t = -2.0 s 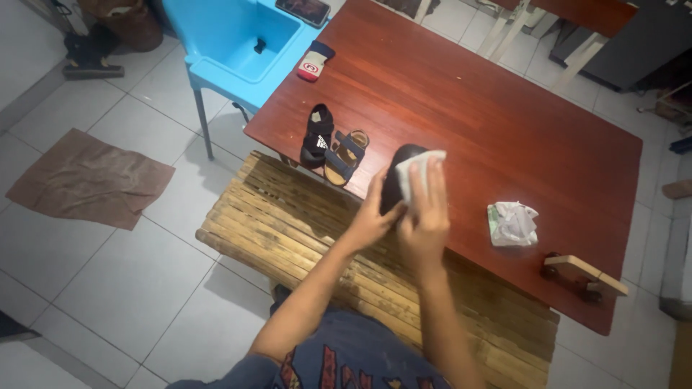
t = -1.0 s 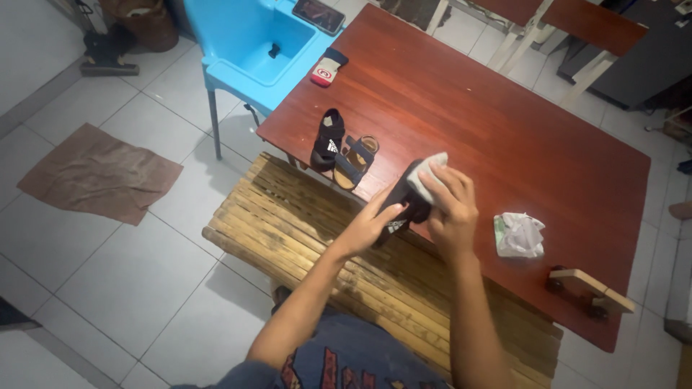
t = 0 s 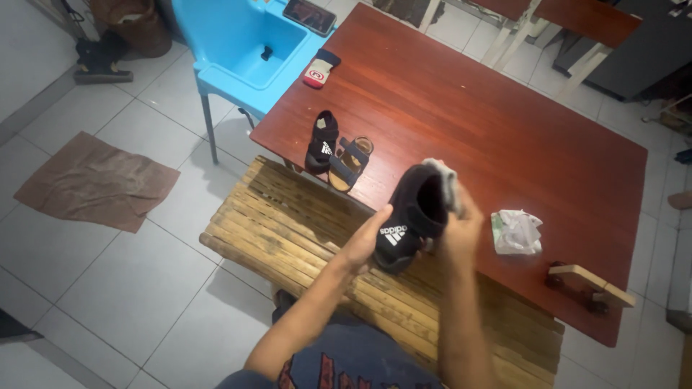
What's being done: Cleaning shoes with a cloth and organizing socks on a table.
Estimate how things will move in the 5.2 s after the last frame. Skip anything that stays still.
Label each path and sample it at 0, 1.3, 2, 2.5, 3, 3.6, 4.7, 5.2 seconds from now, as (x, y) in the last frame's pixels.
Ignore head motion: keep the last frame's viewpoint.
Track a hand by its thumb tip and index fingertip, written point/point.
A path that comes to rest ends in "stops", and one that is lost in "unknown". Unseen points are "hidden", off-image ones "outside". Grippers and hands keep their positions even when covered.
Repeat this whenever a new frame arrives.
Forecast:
black Adidas sandal: (409, 218) (383, 205) (378, 192) (385, 195) (374, 178) (350, 161) (359, 175) (365, 188)
light grey cleaning cloth: (446, 184) (415, 196) (404, 224) (416, 219) (410, 233) (388, 241) (403, 243) (397, 244)
left hand: (388, 205)/(418, 220) (367, 193)/(396, 202) (355, 186)/(375, 185) (362, 189)/(381, 182) (356, 184)/(346, 173) (368, 180)/(328, 158) (377, 186)/(336, 153) (356, 174)/(343, 158)
right hand: (449, 187)/(441, 174) (426, 218)/(420, 183) (404, 231)/(400, 207) (411, 221)/(409, 199) (415, 234)/(409, 218) (399, 237)/(391, 214) (413, 243)/(403, 224) (402, 245)/(390, 229)

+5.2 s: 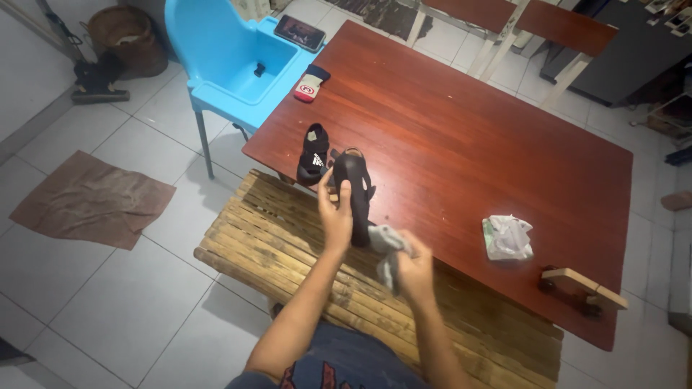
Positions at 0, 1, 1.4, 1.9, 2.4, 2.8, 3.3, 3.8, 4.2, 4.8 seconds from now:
black Adidas sandal: (356, 197) (371, 209) (351, 199) (352, 198) (366, 212) (372, 206) (371, 213) (374, 218) (379, 231) (381, 235)
light grey cleaning cloth: (388, 251) (380, 206) (386, 247) (371, 245) (381, 238) (380, 232) (396, 239) (417, 233) (402, 229) (406, 228)
left hand: (346, 183)/(334, 168) (364, 190)/(360, 179) (332, 184)/(333, 181) (332, 191)/(343, 187) (346, 191)/(363, 189) (354, 190)/(361, 189) (369, 199)/(358, 185) (371, 202)/(366, 185) (384, 216)/(376, 196) (386, 219)/(382, 198)
right hand: (393, 252)/(381, 237) (395, 233)/(384, 196) (404, 258)/(387, 248) (390, 266)/(369, 248) (394, 251)/(378, 229) (384, 240)/(379, 223) (400, 243)/(398, 224) (421, 237)/(416, 219) (409, 240)/(403, 217) (410, 237)/(404, 218)

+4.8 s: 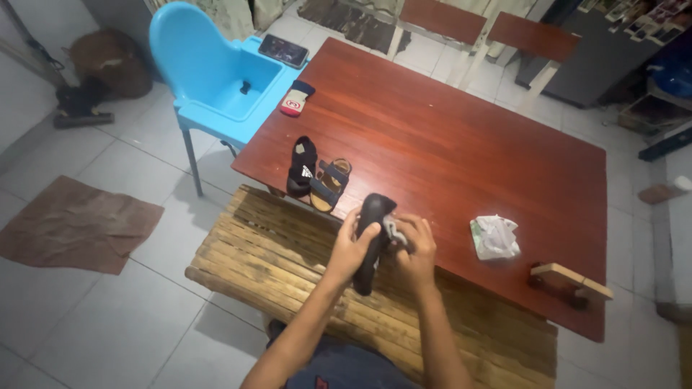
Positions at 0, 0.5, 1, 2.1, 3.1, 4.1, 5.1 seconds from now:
black Adidas sandal: (372, 241) (379, 248) (388, 245) (383, 260) (370, 228) (338, 210) (383, 274)
light grey cleaning cloth: (396, 232) (402, 220) (446, 224) (415, 236) (402, 235) (381, 249) (415, 239)
left hand: (376, 225)/(371, 205) (392, 233)/(389, 206) (387, 243)/(390, 211) (372, 221)/(393, 227) (339, 199)/(363, 201) (300, 199)/(312, 188) (376, 244)/(384, 232)
right hand: (400, 240)/(393, 223) (408, 229)/(395, 217) (453, 233)/(440, 210) (414, 242)/(411, 219) (392, 236)/(387, 223) (385, 255)/(382, 223) (415, 249)/(399, 232)

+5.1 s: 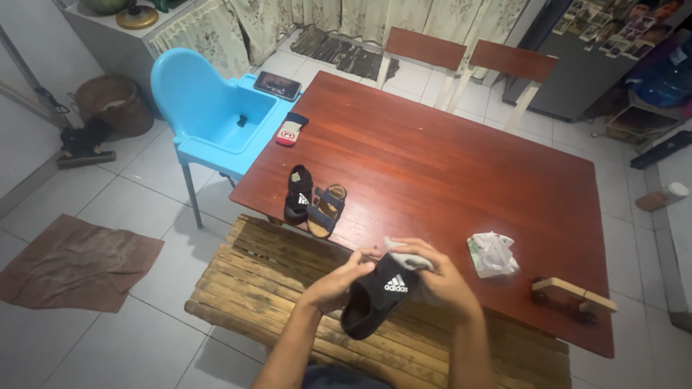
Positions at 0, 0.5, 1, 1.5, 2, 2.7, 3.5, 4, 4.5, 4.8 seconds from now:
black Adidas sandal: (379, 294) (376, 289) (368, 272) (345, 248) (362, 234) (344, 239) (343, 237) (347, 259) stops
light grey cleaning cloth: (409, 257) (406, 243) (396, 252) (384, 272) (390, 264) (370, 277) (373, 280) (386, 243) (375, 247) (372, 247)
left hand: (371, 265)/(379, 252) (370, 251)/(381, 242) (351, 237)/(357, 232) (313, 231)/(322, 221) (349, 228)/(346, 219) (327, 220)/(332, 217) (330, 229)/(329, 219) (334, 240)/(360, 242) (342, 240)/(355, 231) (343, 232)/(358, 228)
right hand: (410, 267)/(393, 252) (399, 245)/(396, 236) (389, 254)/(390, 245) (362, 280)/(373, 249) (379, 264)/(387, 238) (369, 289)/(357, 270) (374, 289)/(373, 275) (397, 263)/(381, 230) (390, 267)/(369, 235) (372, 258)/(365, 233)

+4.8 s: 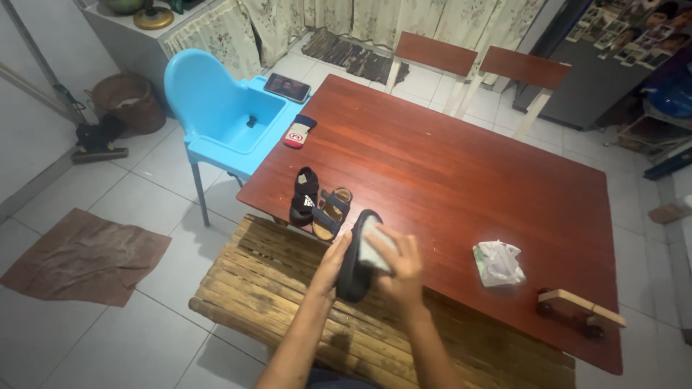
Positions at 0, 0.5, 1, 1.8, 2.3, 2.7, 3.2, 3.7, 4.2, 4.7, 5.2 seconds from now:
black Adidas sandal: (356, 257) (350, 246) (341, 233) (319, 235) (328, 240) (351, 259) (351, 266) (266, 197) (271, 234) (271, 216) (268, 225)
light grey cleaning cloth: (375, 247) (367, 254) (353, 271) (370, 298) (363, 283) (370, 239) (368, 231) (302, 273) (298, 280) (271, 284) (263, 290)
left hand: (347, 232)/(362, 228) (336, 226)/(347, 219) (320, 221)/(331, 215) (291, 226)/(309, 214) (300, 228)/(315, 217) (332, 236)/(345, 228) (347, 242)/(349, 233) (258, 199)/(258, 187) (249, 228)/(257, 225) (255, 215)/(257, 193) (272, 234)/(264, 226)
right hand: (375, 258)/(368, 233) (379, 273)/(362, 242) (355, 287)/(343, 264) (385, 309)/(357, 288) (381, 296)/(355, 274) (376, 259)/(370, 228) (375, 247)/(364, 215) (318, 276)/(303, 275) (298, 243)/(298, 247) (281, 242)/(284, 236) (266, 254)/(274, 247)

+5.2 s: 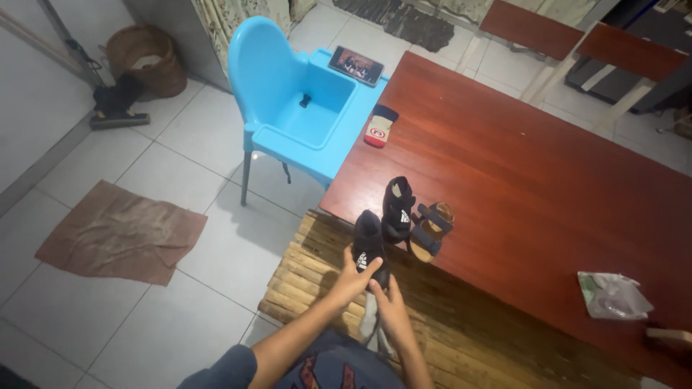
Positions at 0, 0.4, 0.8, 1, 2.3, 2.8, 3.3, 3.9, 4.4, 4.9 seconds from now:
black Adidas sandal: (369, 246) (354, 225) (341, 185) (344, 185) (348, 183) (414, 236) (444, 241) (443, 247) (427, 262) (412, 261)
light grey cleaning cloth: (372, 322) (372, 331) (381, 340) (390, 346) (409, 362) (415, 278) (431, 288) (432, 293) (448, 298) (431, 302)
left hand: (378, 260)/(358, 243) (363, 237)/(342, 220) (346, 195)/(328, 178) (347, 193)/(331, 179) (354, 190)/(338, 174) (414, 248)/(403, 221) (437, 276)/(444, 256) (443, 275)/(433, 246) (419, 257)/(412, 242) (394, 247)/(396, 236)
right hand: (373, 282)/(375, 270) (369, 290)/(373, 277) (384, 303)/(381, 297) (395, 308)/(390, 304) (422, 325)/(411, 324) (428, 255)/(435, 243) (452, 263)/(455, 259) (464, 267)/(448, 274) (500, 269)/(469, 261) (468, 260)/(452, 270)

